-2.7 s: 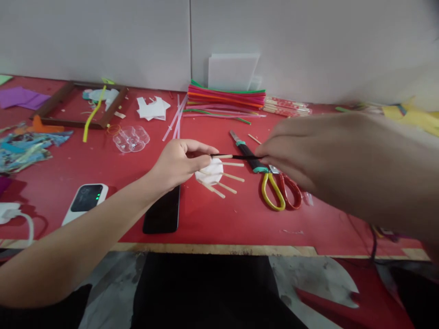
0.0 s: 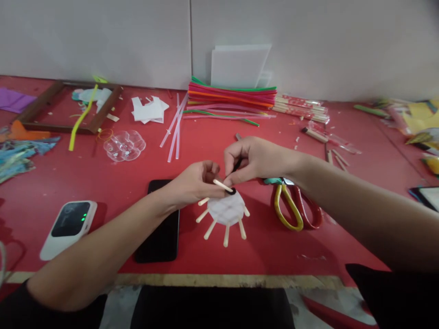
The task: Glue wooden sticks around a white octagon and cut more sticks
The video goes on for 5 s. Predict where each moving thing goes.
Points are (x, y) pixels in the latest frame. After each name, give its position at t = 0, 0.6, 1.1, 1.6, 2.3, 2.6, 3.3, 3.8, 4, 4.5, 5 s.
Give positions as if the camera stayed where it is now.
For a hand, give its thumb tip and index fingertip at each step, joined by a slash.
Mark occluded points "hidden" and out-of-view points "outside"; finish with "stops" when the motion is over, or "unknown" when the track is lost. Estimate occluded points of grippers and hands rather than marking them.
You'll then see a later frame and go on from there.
white octagon: (226, 208) (227, 197) (225, 195) (218, 195) stops
black pipe cleaner: (233, 178) (235, 172) (239, 165) (243, 139) (235, 132) (295, 92) (223, 129) stops
wooden stick: (223, 186) (240, 176) (252, 167) (264, 131) (214, 105) (192, 98) (222, 129) (231, 165) (220, 163) (224, 173) (219, 176)
bunch of wooden sticks: (226, 232) (229, 215) (226, 213) (231, 191) stops
left hand: (230, 195)/(217, 175) (229, 181)/(212, 169) (226, 182)/(214, 171) (213, 160)/(218, 157) (209, 97)/(212, 104) (194, 100)/(187, 97) (233, 134)/(220, 131) (230, 167)/(219, 172) (220, 164)/(210, 170) (223, 173)/(218, 167) (219, 197)/(216, 182)
right hand: (226, 186)/(229, 178) (232, 176)/(229, 175) (238, 166)/(238, 167) (240, 135)/(244, 137) (241, 131)/(242, 139) (286, 108)/(276, 104) (227, 145)/(230, 147) (240, 156)/(247, 174) (256, 154)/(256, 169) (232, 172)/(231, 169) (228, 182)/(220, 179)

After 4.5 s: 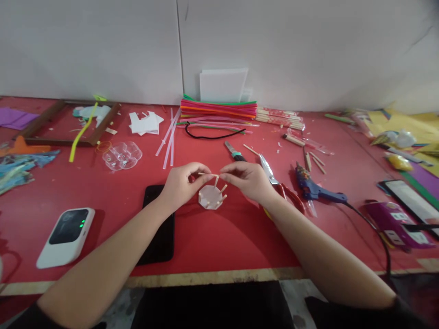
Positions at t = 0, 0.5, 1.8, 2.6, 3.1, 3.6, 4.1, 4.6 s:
white octagon: (210, 197) (212, 199) (205, 181) (204, 174) (198, 168) (193, 161) stops
wooden stick: (214, 175) (210, 178) (222, 179) hidden hidden hidden hidden hidden
bunch of wooden sticks: (222, 191) (222, 192) (213, 194) (203, 198) (260, 162) (214, 194) stops
left hand: (213, 175)/(209, 170) (212, 198)/(208, 185) (212, 179)/(208, 170) (210, 175)/(200, 173) (199, 164)/(192, 157) (198, 171)/(200, 159) (211, 185)/(214, 180) (212, 179)/(213, 180)
right hand: (221, 173)/(221, 172) (219, 184)/(211, 181) (223, 182)/(215, 184) (199, 198)/(205, 195) (258, 150)/(257, 159) (220, 192)/(211, 167) (232, 184)/(226, 183) (223, 179)/(224, 179)

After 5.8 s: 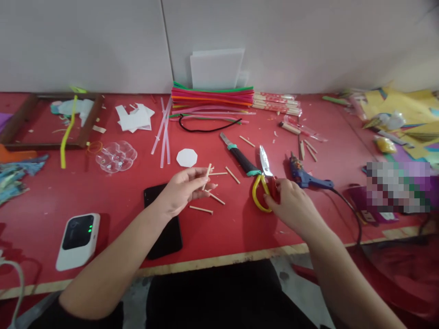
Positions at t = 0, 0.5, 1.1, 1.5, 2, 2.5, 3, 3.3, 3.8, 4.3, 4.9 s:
scissors with yellow and red handles: (268, 180) (267, 192) (265, 214) (250, 213) (246, 212) stops
wooden stick: (207, 176) (209, 172) (219, 181) stops
left hand: (208, 179)/(209, 174) (210, 183)/(211, 173) (217, 188)/(212, 184) (217, 188)/(213, 185) (217, 189)/(212, 186) (217, 189)/(214, 186) (217, 187)/(213, 185) (218, 187)/(214, 185) (217, 188)/(214, 186) (219, 187)/(209, 178) (214, 186)/(219, 193)

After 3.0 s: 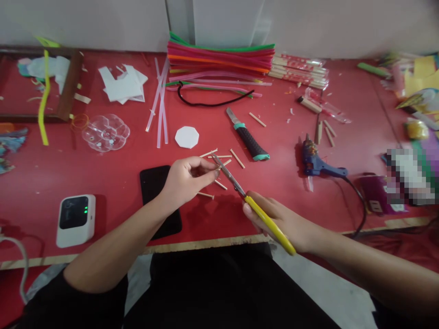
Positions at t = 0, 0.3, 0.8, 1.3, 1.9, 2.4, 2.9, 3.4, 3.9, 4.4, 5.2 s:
left hand: (220, 172)/(216, 170) (220, 173)/(216, 170) (220, 173)/(216, 171) (222, 173)/(211, 162) (217, 171)/(222, 179) (217, 171)/(224, 181) (219, 172)/(225, 181) (208, 155)/(216, 169) (219, 169)/(218, 177) (218, 169)/(217, 177) (215, 170)/(218, 174)
right hand: (237, 204)/(258, 216) (237, 204)/(258, 217) (236, 206)/(258, 216) (237, 204)/(257, 219) (235, 205)/(257, 216) (236, 206)/(258, 217) (236, 206)/(257, 217) (239, 207)/(257, 221) (240, 208)/(250, 222) (240, 213)/(247, 230) (245, 219)/(252, 226)

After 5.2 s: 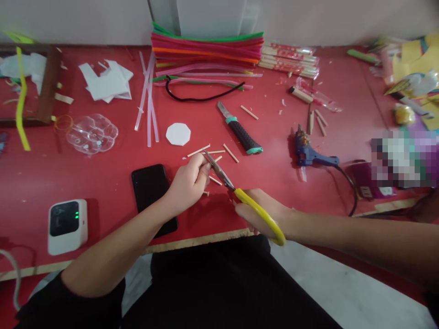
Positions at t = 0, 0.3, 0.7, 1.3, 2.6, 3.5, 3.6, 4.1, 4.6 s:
scissors with yellow and red handles: (237, 192) (237, 193) (236, 191) (235, 190) (236, 189) (274, 141) (272, 138) (267, 143) (268, 162)
wooden stick: (214, 162) (214, 163) (213, 160) (212, 159) (212, 158) (203, 155) (203, 154) (204, 156) (205, 159)
left hand: (208, 166)/(211, 170) (208, 166)/(211, 170) (207, 163)/(208, 173) (206, 164)/(206, 172) (206, 164)/(206, 175) (206, 154)/(210, 152) (206, 153)/(209, 152) (206, 155)/(209, 154) (209, 157)/(205, 159)
right hand: (241, 212)/(248, 219) (241, 212)/(244, 217) (235, 208)/(242, 209) (237, 207)/(241, 207) (235, 201)/(242, 203) (266, 151)/(282, 157) (267, 145)/(283, 153) (263, 150)/(274, 157) (267, 167)/(280, 175)

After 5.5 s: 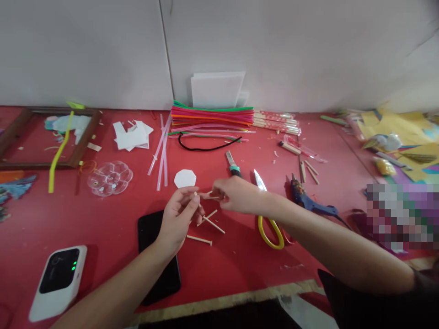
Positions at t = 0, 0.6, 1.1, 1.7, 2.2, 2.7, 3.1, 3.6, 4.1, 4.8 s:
wooden stick: (197, 196) (200, 197) (201, 197) (199, 195) (204, 199) (203, 205) (213, 210) (220, 215) stops
wooden stick: (232, 200) (232, 200) (232, 200) (224, 201) (217, 202) (228, 215) (225, 235) stops
thin wooden stick: (212, 197) (217, 210) (217, 210) (217, 210) hidden hidden hidden hidden hidden hidden
short wooden stick piece: hidden (227, 142) (223, 154) hidden hidden (229, 198) stops
left hand: (201, 196)/(196, 192) (204, 200)/(202, 193) (204, 200)/(203, 192) (203, 201)/(200, 188) (208, 202)/(208, 200) (204, 198)/(202, 202) (211, 207)/(206, 206) (220, 218)/(217, 214) (219, 222)/(223, 220) (219, 222)/(222, 222)
right hand: (224, 199)/(218, 195) (225, 146)/(226, 141) (225, 156)/(223, 155) (224, 205)/(223, 201) (232, 202)/(224, 204) (235, 205)/(232, 208) (223, 215)/(222, 209) (228, 216)/(218, 215) (229, 218)/(224, 222) (228, 218)/(225, 224)

